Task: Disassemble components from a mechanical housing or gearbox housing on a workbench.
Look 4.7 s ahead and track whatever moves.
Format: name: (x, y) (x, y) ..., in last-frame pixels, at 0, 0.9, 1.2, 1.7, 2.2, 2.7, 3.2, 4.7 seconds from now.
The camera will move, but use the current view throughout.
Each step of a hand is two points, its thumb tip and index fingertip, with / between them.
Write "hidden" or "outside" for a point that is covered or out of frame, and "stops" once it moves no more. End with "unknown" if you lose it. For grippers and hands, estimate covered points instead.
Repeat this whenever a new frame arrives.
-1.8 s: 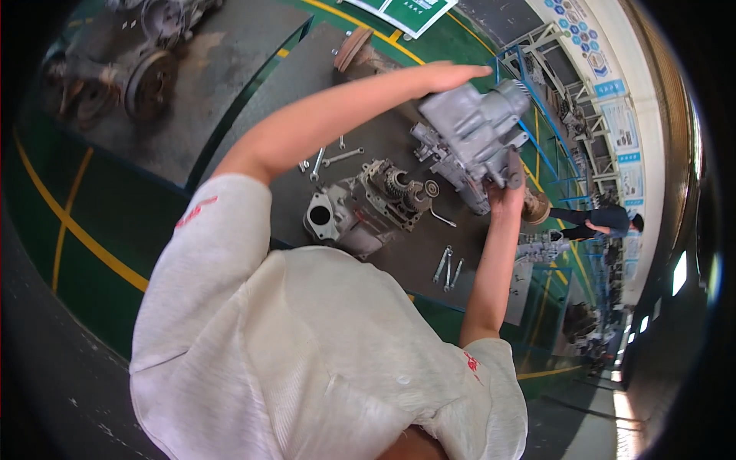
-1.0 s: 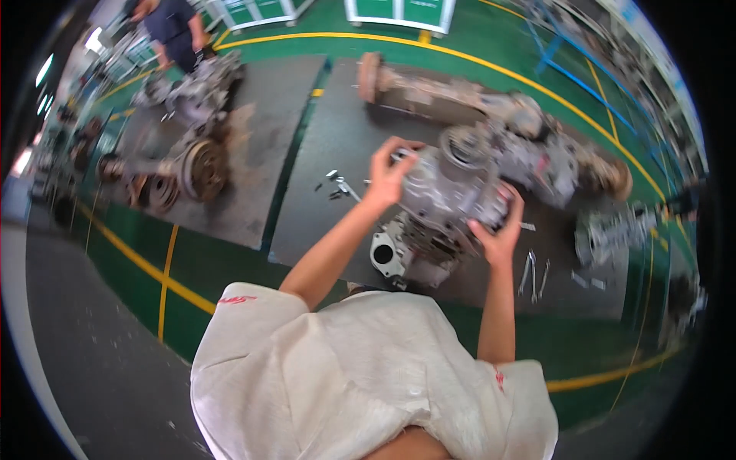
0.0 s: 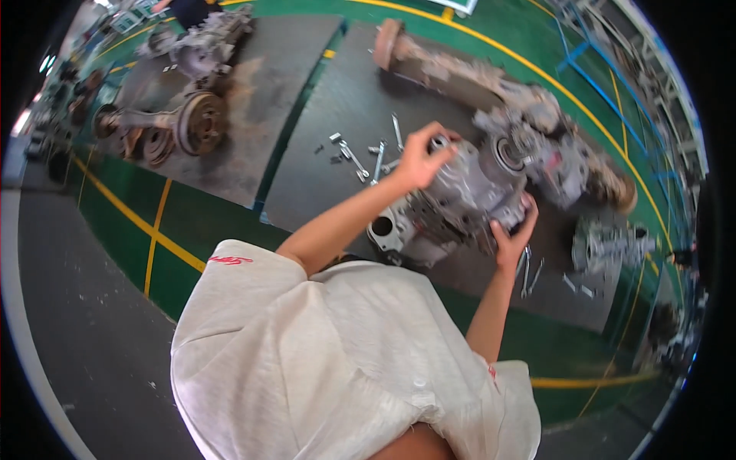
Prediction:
grey aluminium gearbox extension housing: (481, 184) (487, 177) (485, 178) (476, 180) (484, 185) (487, 194) (509, 183) (485, 220)
small helical gear on short shaft: (521, 143) (535, 144) (533, 137) (519, 138) (511, 141) (555, 138) (533, 257) (513, 265)
left hand: (454, 150)/(452, 143) (458, 131)/(461, 138) (457, 130)/(460, 140) (447, 110)/(455, 120) (488, 191)/(525, 138) (504, 196)/(521, 152) (505, 207)/(522, 160) (495, 208)/(516, 161)
right hand: (489, 221)/(526, 195) (496, 219)/(529, 201) (500, 217)/(529, 197) (517, 208)/(522, 198) (508, 216)/(542, 210) (537, 139)/(555, 122) (554, 257)/(539, 244) (501, 262)/(512, 248)

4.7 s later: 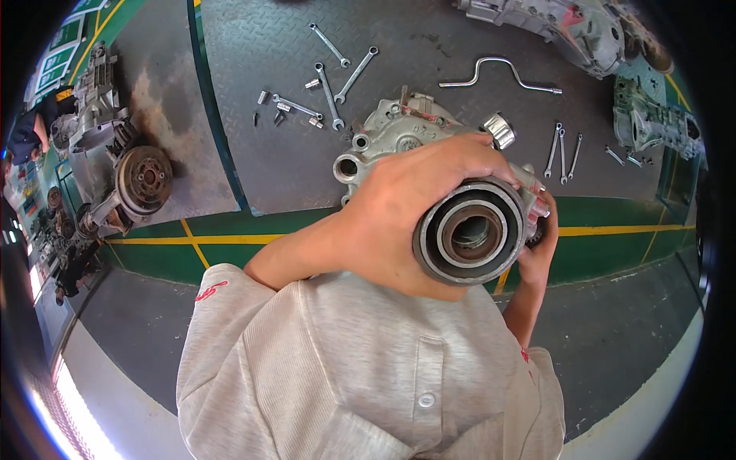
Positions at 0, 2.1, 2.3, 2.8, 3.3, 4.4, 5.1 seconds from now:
grey aluminium gearbox extension housing: (474, 219) (436, 193) (411, 161) (429, 201) (437, 200) (466, 173) (477, 258)
small helical gear on short shaft: (534, 233) (550, 105) (509, 77) (500, 86) (447, 35) (524, 215) hidden
left hand: (470, 268)/(509, 180) (610, 397)/(665, 279) (564, 272)/(401, 129) (554, 295)/(668, 130) (521, 321)/(557, 211) (504, 236)/(491, 134) (492, 248)/(517, 171)
right hand: (510, 256)/(535, 184) (554, 98)/(498, 17) (508, 58)/(437, 3) (458, 55)/(354, 7) (389, 10)/(361, 13) (483, 218)/(520, 157) (505, 236)/(527, 171)

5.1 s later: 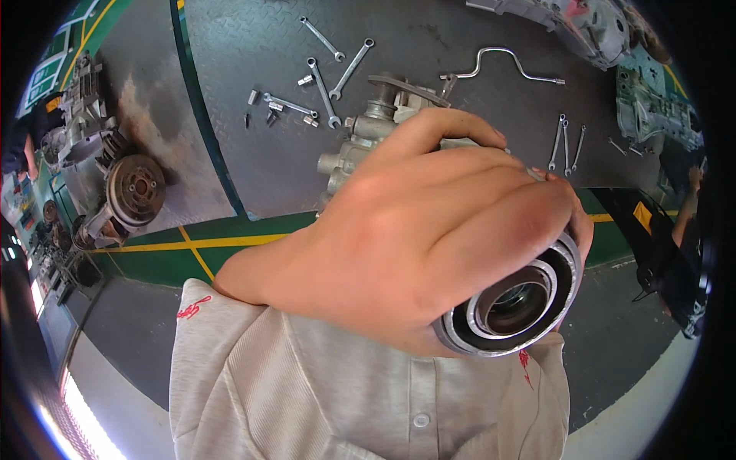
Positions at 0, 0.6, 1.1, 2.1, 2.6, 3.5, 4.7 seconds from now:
grey aluminium gearbox extension housing: (495, 276) (483, 207) (447, 193) (451, 152) (471, 199) (466, 200) (468, 220)
small helical gear on short shaft: hidden hidden (511, 187) (508, 140) (535, 197) (586, 173) (616, 241)
left hand: (519, 277)/(561, 204) (473, 246)/(516, 174) (449, 257)/(482, 164) (476, 191)/(466, 112) (491, 211)/(481, 119) (480, 212)/(466, 114) (486, 218)/(491, 141)
right hand: (519, 244)/(542, 175) (499, 212)/(515, 149) (481, 214)/(498, 143) (482, 167)/(484, 107) (544, 190)/(541, 149) (595, 179)/(602, 153) (602, 242)/(632, 220)

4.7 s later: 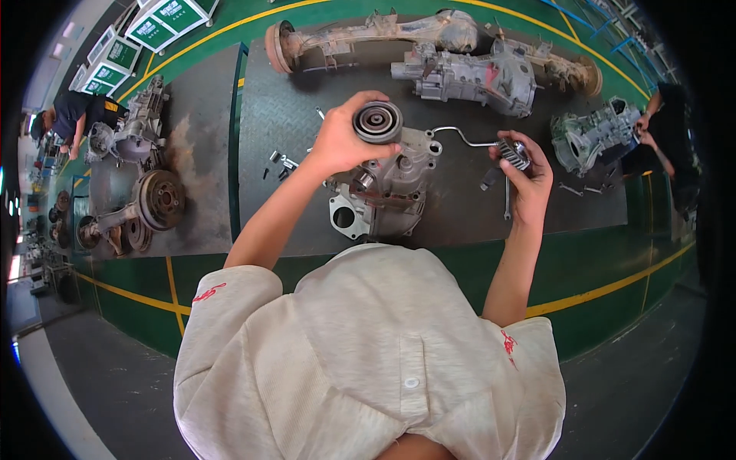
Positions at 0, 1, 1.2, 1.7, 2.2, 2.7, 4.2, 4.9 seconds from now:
grey aluminium gearbox extension housing: (389, 155) (259, 151) (237, 193) (275, 210) (281, 206) (284, 207) (278, 188) (278, 188)
small helical gear on short shaft: (512, 155) (489, 183) (464, 181) (444, 183) (441, 192) (434, 191) (440, 192) (425, 202)
left hand: (398, 149)/(386, 104) (198, 152)/(169, 121) (213, 185)/(183, 175) (270, 209)/(245, 203) (283, 207)/(259, 204) (290, 211)/(267, 205) (364, 157)/(354, 160) (359, 184)/(372, 141)
right hand: (501, 161)/(512, 133) (473, 186)/(485, 167) (445, 185)/(458, 162) (430, 194)/(438, 165) (430, 203)/(437, 175) (424, 204)/(430, 173) (435, 206)/(430, 181) (419, 214)/(419, 187)

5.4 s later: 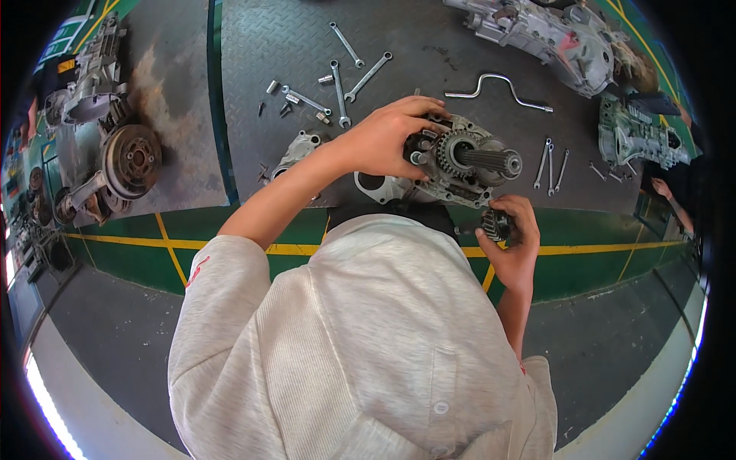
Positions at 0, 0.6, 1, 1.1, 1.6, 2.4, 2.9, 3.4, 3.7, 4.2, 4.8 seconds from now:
small helical gear on short shaft: (497, 224) (515, 214) (507, 184) (506, 182) (493, 177) (518, 177) (540, 174) (531, 173) (528, 170) stops
large synchronizer gear with shift fork: (454, 153) (458, 153) (458, 154) (457, 154) (454, 155) (471, 156) (489, 158) (483, 156) stops
left hand: (419, 173)/(442, 136) (424, 173)/(442, 132) (426, 170)/(436, 130) (427, 171)/(437, 130) (438, 175)/(463, 116) (445, 176)/(482, 118) (446, 180)/(486, 120) (444, 178)/(489, 117) (437, 181)/(486, 125) (441, 180)/(485, 119) (446, 186)/(479, 120)
right hand: (481, 233)/(494, 205) (488, 214)/(505, 198) (490, 186)/(509, 158) (487, 183)/(501, 148) (474, 183)/(479, 141) (494, 185)/(505, 148) (515, 185)/(532, 156) (510, 183)/(525, 155) (508, 189)/(518, 157) (507, 185)/(517, 153) (488, 190)/(514, 148)

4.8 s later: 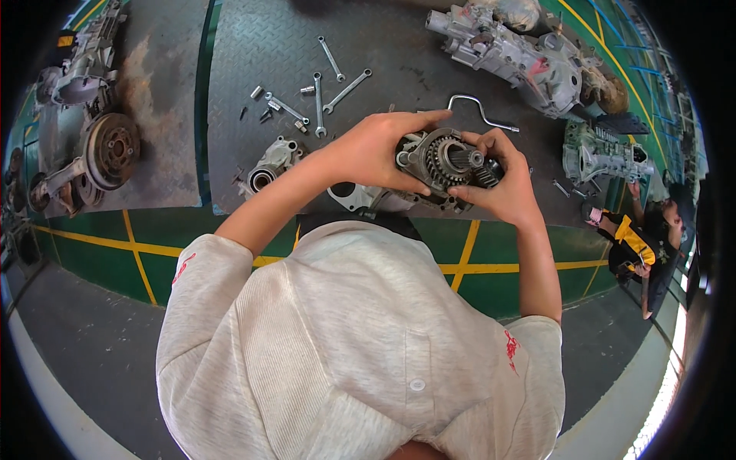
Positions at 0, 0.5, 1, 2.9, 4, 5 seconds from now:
small helical gear on short shaft: (489, 172) (491, 179) (488, 185) (501, 200) (498, 193) (513, 166)
large synchronizer gear with shift fork: (447, 160) (449, 161) (453, 165) (463, 160) (452, 155) (461, 153)
left hand: (415, 186)/(448, 128) (429, 194)/(451, 128) (437, 198)/(449, 133) (446, 194)/(425, 133) (446, 173)/(442, 183) (440, 170)/(445, 189)
right hand: (454, 191)/(479, 153) (458, 193)/(475, 149) (462, 195)/(475, 144) (482, 191)/(478, 133) (475, 163)/(460, 134) (488, 144)/(465, 133)

